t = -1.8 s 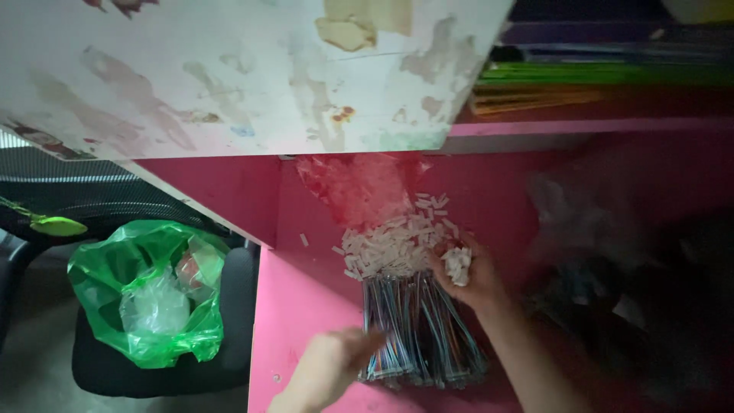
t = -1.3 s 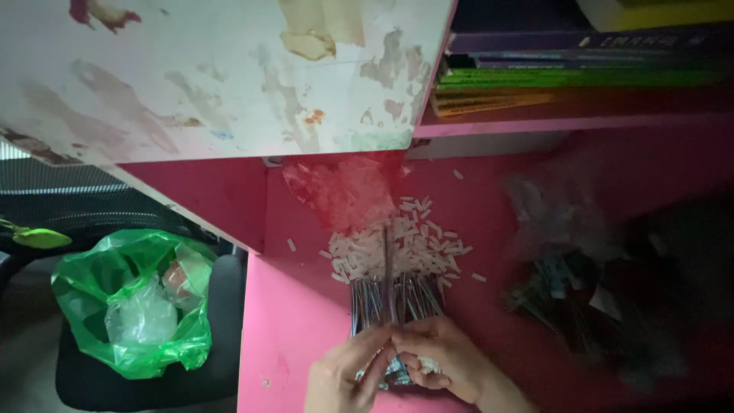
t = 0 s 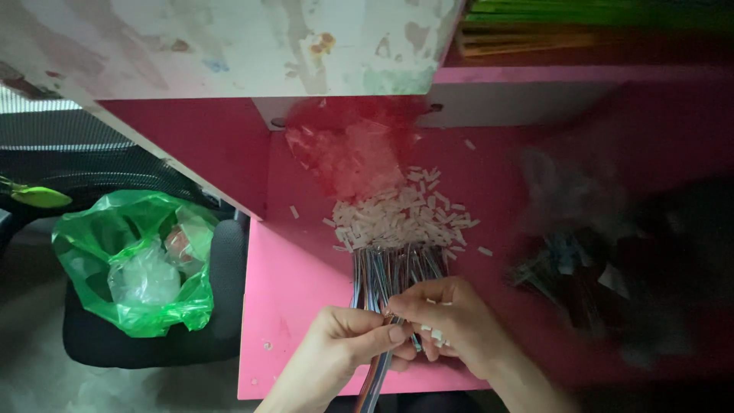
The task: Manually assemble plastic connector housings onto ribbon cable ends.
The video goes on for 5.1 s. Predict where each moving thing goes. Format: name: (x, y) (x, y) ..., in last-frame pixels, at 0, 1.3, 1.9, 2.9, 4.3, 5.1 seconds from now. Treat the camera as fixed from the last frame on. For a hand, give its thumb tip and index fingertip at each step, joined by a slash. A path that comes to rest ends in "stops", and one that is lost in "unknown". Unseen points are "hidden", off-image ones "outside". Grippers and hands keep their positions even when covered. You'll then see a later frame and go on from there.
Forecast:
handful of white connector housings: (436, 335) (432, 338) (443, 363) (455, 360) (417, 349) (433, 353)
rainbow ribbon cable: (377, 367) (345, 375) (351, 381) (333, 389) (326, 386) (299, 345)
left hand: (396, 330)/(409, 337) (374, 332)/(388, 340) (389, 351)/(400, 364) (386, 362)/(388, 380) (373, 369)/(371, 384) (346, 329)/(348, 338)
right hand: (400, 301)/(397, 320) (412, 306)/(387, 298) (408, 332)/(400, 333) (413, 342)/(399, 343) (389, 360)/(386, 359) (406, 326)/(403, 322)

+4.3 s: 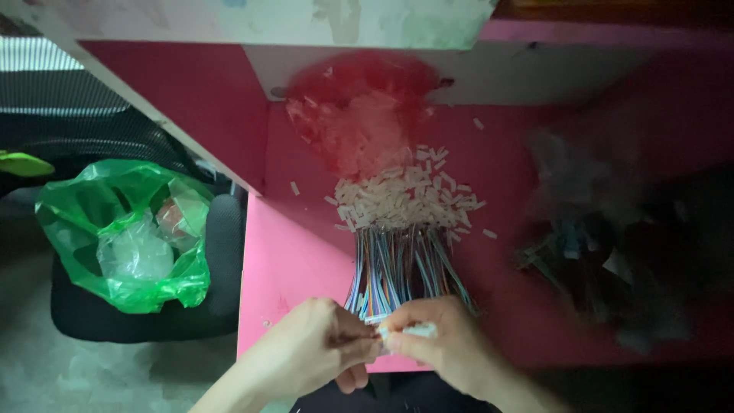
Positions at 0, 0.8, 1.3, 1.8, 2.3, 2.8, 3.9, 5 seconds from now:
handful of white connector housings: (421, 330) (434, 334) (452, 327) (441, 361) (444, 355) hidden hidden hidden
rainbow ribbon cable: (338, 367) (314, 322) (299, 295) stops
rainbow ribbon cable: hidden hidden hidden (381, 286) (373, 291) (383, 340) (380, 355) (366, 358)
left hand: (378, 349)/(374, 364) (346, 309)/(347, 318) (367, 326)/(375, 295) (393, 332)/(402, 307) (366, 265)/(385, 265) (384, 284)/(401, 285) (405, 317)/(417, 318) (397, 304)/(410, 315)
right hand: (392, 341)/(388, 339) (407, 307)/(404, 303) (427, 293)/(414, 303) (407, 330)/(414, 351) (404, 349)/(405, 372) (433, 331)/(412, 337) (418, 283)/(405, 305) (405, 285)/(394, 291)

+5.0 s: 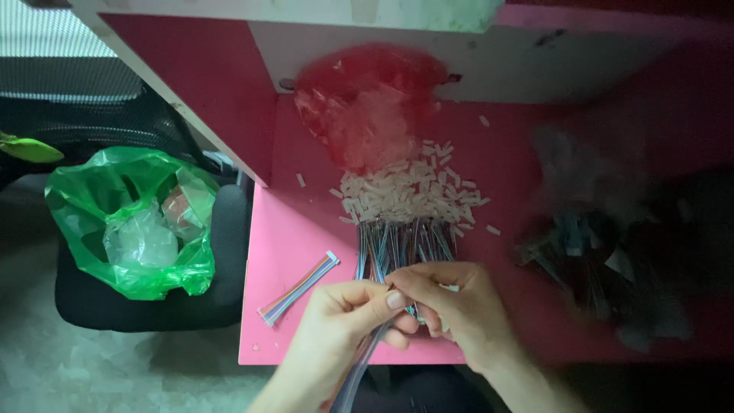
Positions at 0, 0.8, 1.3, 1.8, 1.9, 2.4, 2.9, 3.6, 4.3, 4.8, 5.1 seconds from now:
handful of white connector housings: hidden (446, 314) (444, 336) (460, 346) (471, 347) (466, 344) (457, 315) (449, 319) (438, 328) (444, 326) (440, 321)
rainbow ribbon cable: (366, 353) (361, 345) (370, 365) (354, 373) (348, 370) (350, 367) (348, 363) (350, 360) (348, 360) (369, 362) (377, 328)
left hand: (397, 300)/(410, 312) (387, 303)/(398, 312) (402, 330)/(417, 339) (400, 347)/(406, 360) (398, 346)/(401, 360) (400, 341)/(402, 358) (399, 337)/(398, 355) (398, 338)/(394, 351) (397, 341)/(394, 356) (397, 348)/(387, 369) (395, 333)/(384, 352)
right hand: (405, 282)/(394, 288) (451, 266)/(410, 272) (422, 301)/(400, 298) (429, 333)/(417, 327) (433, 330)/(421, 325) (430, 330)/(419, 325) (424, 333)/(418, 328) (413, 330)/(411, 325) (404, 335)/(404, 335) (409, 333)/(405, 331) (408, 323)/(407, 322)

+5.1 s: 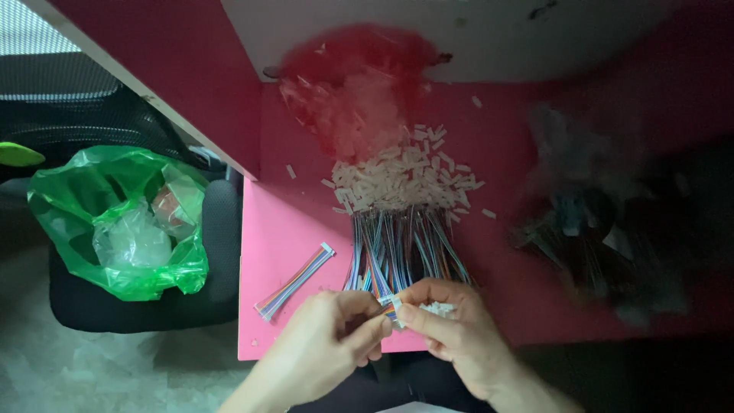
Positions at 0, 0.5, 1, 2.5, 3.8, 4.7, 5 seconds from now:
handful of white connector housings: (437, 310) (438, 315) (475, 287) (474, 309) (456, 327) (467, 336) (467, 338)
rainbow ribbon cable: (373, 319) (374, 325) (297, 270) (298, 276) stops
rainbow ribbon cable: hidden hidden hidden (392, 352) (369, 362) (362, 372) (359, 364)
left hand: (392, 324)/(381, 343) (383, 327)/(378, 353) (312, 249)/(304, 250) (400, 289)/(414, 294) (401, 312)/(417, 320) (408, 346)/(419, 356) (403, 334)/(411, 346)
right hand: (404, 313)/(404, 311) (404, 314)/(402, 314) (466, 246)/(451, 272) (435, 271)/(413, 291) (427, 292)/(395, 278) (426, 314)/(415, 314) (432, 312)/(418, 310)

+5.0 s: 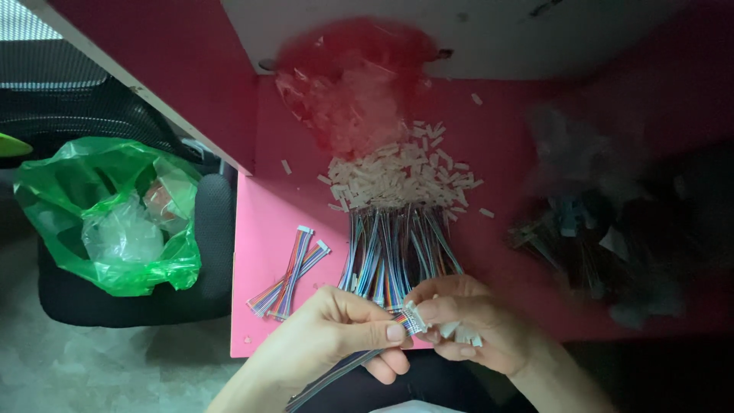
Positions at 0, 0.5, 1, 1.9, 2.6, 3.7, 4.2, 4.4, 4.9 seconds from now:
handful of white connector housings: (461, 334) (459, 335) (445, 307) (432, 310) (434, 309) (453, 333) (457, 330) (458, 330) (451, 332)
rainbow ribbon cable: (353, 361) (347, 366) (353, 347) (362, 324) (357, 321) (356, 326) (335, 324) stops
left hand: (398, 331)/(406, 343) (394, 328)/(397, 342) (397, 333)/(393, 345) (384, 325)/(378, 346) (381, 322)/(370, 333) (390, 331)/(379, 308) (383, 347)/(376, 336) (380, 343)/(372, 335) (382, 338)/(375, 330)
right hand: (426, 308)/(413, 306) (415, 313)/(408, 311) (408, 315)/(407, 316) (400, 312)/(397, 315) (400, 304)/(395, 305) (410, 294)/(406, 302) (414, 290)/(410, 295) (415, 291)/(412, 293) (409, 291)/(405, 299)

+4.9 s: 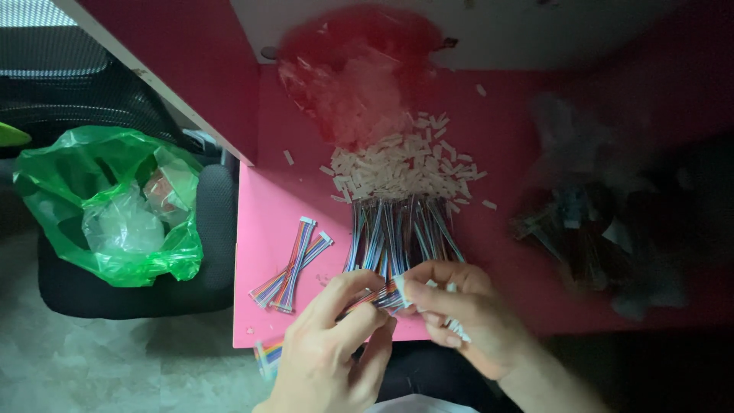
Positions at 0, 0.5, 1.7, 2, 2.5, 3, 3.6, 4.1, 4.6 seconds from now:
handful of white connector housings: (456, 327) (458, 285) (458, 355) (446, 327) (447, 324) (442, 336) (458, 328) (473, 319) (461, 317)
rainbow ribbon cable: (342, 315) (287, 249) (280, 259) stops
rainbow ribbon cable: hidden hidden (399, 268) (395, 259) (391, 253) (368, 270) (396, 345) (388, 348) (389, 351)
left hand: (387, 332)/(380, 325) (294, 243)/(294, 230) (405, 310)/(427, 299) (405, 307)/(426, 300) (401, 293)/(417, 294) (375, 261)/(393, 271) (424, 310)/(431, 317) (413, 310)/(427, 313) (410, 316)/(423, 327)
right hand: (414, 285)/(410, 293) (447, 243)/(435, 259) (419, 320)/(431, 338) (411, 321)/(419, 339) (411, 326)/(406, 339) (403, 336)/(391, 350) (433, 258)/(425, 284) (434, 271)/(415, 293) (404, 283)/(388, 288)

